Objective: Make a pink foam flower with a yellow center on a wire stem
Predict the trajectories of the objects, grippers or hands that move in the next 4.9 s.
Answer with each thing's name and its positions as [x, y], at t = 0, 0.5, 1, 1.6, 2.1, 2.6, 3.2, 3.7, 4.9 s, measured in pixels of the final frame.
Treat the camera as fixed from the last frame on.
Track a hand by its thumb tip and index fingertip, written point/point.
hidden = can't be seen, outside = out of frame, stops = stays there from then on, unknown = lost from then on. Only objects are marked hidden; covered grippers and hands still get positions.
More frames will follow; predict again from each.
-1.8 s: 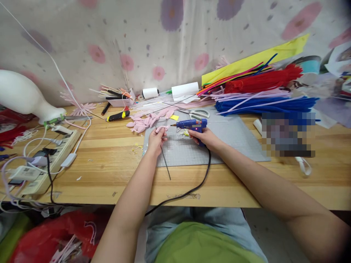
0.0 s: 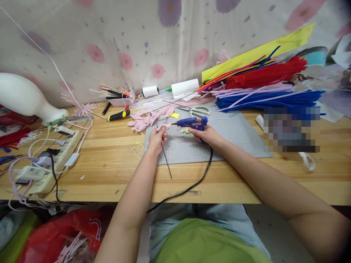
blue hot glue gun: [196, 123] [196, 123] [197, 122] [198, 121] [199, 121] [228, 106] [225, 114] stops
wire stem with pink foam bud: [165, 153] [165, 153] [164, 154] [165, 154] [165, 154] [165, 152] [160, 147] [166, 147] [174, 138]
left hand: [168, 125]/[165, 127] [168, 125]/[165, 127] [169, 125]/[165, 127] [169, 126]/[165, 127] [169, 126]/[166, 127] [169, 126]/[165, 126] [174, 126]/[170, 124] [185, 126]/[178, 123] [182, 128]/[178, 131]
right hand: [187, 129]/[197, 136] [187, 130]/[197, 135] [187, 129]/[197, 135] [188, 129]/[198, 134] [189, 129]/[199, 133] [218, 112]/[222, 115] [217, 129]/[228, 128] [182, 129]/[184, 125] [185, 121]/[186, 118]

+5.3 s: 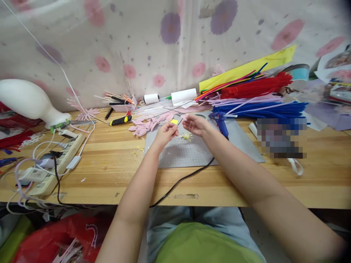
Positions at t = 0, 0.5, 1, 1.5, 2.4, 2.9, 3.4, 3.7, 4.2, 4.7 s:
left hand: [180, 126]/[176, 129] [175, 125]/[172, 126] [176, 124]/[172, 126] [176, 124]/[175, 122] [176, 124]/[177, 119] [175, 124]/[177, 119] [177, 126]/[178, 120] [177, 128]/[179, 121] [176, 123]/[174, 125] [179, 124]/[178, 122]
right hand: [185, 119]/[187, 117] [181, 120]/[182, 117] [181, 120]/[182, 117] [181, 120]/[183, 117] [181, 116]/[179, 118] [179, 124]/[179, 122] [179, 118]/[182, 121] [181, 117]/[181, 121] [181, 119]/[182, 118] [182, 119]/[184, 117]

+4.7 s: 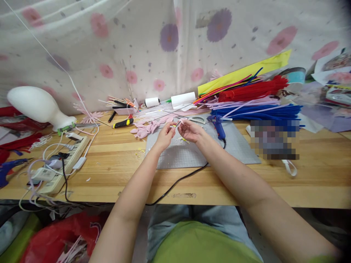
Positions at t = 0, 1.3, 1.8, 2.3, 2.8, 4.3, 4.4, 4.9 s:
wire stem with pink foam bud: [173, 129] [173, 125] [174, 125] [175, 126] [173, 136] [171, 145] [171, 144] [174, 146]
left hand: [178, 127]/[177, 125] [179, 126]/[178, 124] [181, 123]/[178, 123] [179, 121]/[177, 121] [179, 122]/[175, 125] [170, 119]/[168, 121] [168, 119]/[167, 121] [172, 121]/[170, 122]
right hand: [181, 122]/[182, 120] [179, 120]/[183, 118] [177, 116]/[182, 118] [179, 114]/[181, 116] [176, 118]/[181, 117] [173, 126]/[176, 127] [177, 124]/[180, 126] [171, 115]/[174, 118]

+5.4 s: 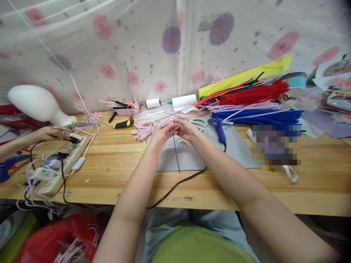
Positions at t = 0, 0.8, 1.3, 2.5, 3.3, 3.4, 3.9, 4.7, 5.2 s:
wire stem with pink foam bud: [175, 148] [175, 149] [174, 149] [173, 148] [168, 147] [167, 145] [141, 141] [133, 148] [151, 146]
left hand: [174, 123]/[174, 122] [177, 124]/[176, 124] [176, 124]/[176, 124] [171, 124]/[173, 121] [167, 123]/[167, 121] [163, 122]/[165, 121] [136, 118]/[138, 116] [133, 121]/[135, 123] [145, 118]/[148, 119]
right hand: [171, 119]/[174, 122] [174, 121]/[176, 126] [172, 122]/[175, 126] [173, 122]/[172, 125] [171, 116]/[168, 124] [172, 120]/[170, 124] [174, 130]/[174, 130] [146, 132]/[146, 133] [176, 123]/[178, 122]

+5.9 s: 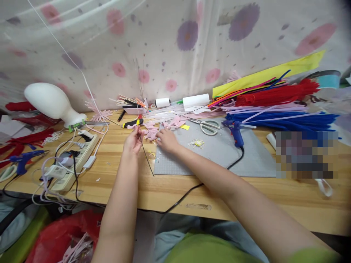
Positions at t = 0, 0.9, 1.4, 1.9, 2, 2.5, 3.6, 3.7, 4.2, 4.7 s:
wire stem with pink foam bud: [144, 150] [171, 148] [193, 132] [193, 131] [194, 134] [190, 154] [187, 127] stops
pink foam petal cutout: [162, 129] [177, 122] [190, 105] [189, 104] [190, 103] [187, 126] [186, 115] [186, 115] [185, 117] [185, 118]
left hand: [138, 128]/[138, 127] [172, 118]/[172, 120] [193, 110]/[192, 109] [192, 110]/[191, 108] [193, 109]/[193, 108] [192, 122]/[191, 122] [192, 122]/[193, 120] [191, 123]/[193, 121] [193, 124]/[195, 124] [191, 125]/[192, 125]
right hand: [156, 140]/[157, 137] [182, 130]/[187, 128] [195, 114]/[202, 112] [192, 113]/[195, 112] [192, 113]/[193, 112] [192, 130]/[188, 129] [191, 116]/[195, 116] [191, 117]/[195, 116] [190, 118]/[194, 119] [189, 119]/[192, 120]

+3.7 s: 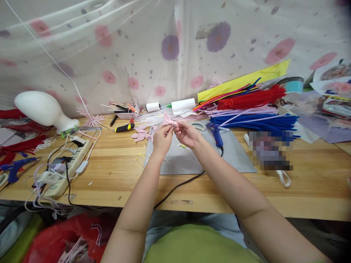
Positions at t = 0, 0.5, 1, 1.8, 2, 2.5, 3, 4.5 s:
blue hot glue gun: [216, 131] [216, 131] [216, 131] [216, 131] [216, 131] [216, 131] [216, 133] [191, 125]
wire stem with pink foam bud: [171, 131] [171, 132] [171, 133] [167, 157] [167, 160] [172, 156] stops
pink foam petal cutout: [169, 121] [169, 122] [169, 123] [172, 128] [173, 130] [163, 130] stops
left hand: [174, 128]/[176, 127] [175, 129]/[178, 129] [174, 130]/[176, 130] [173, 126]/[173, 128] [173, 129]/[176, 130] [171, 127]/[170, 129] [170, 130]/[168, 131] [175, 134]/[173, 131]
right hand: [175, 122]/[177, 122] [173, 124]/[177, 124] [172, 125]/[175, 125] [171, 124]/[176, 126] [170, 128]/[173, 128] [178, 132]/[180, 133] [210, 136]/[216, 135] [185, 132]/[193, 135]

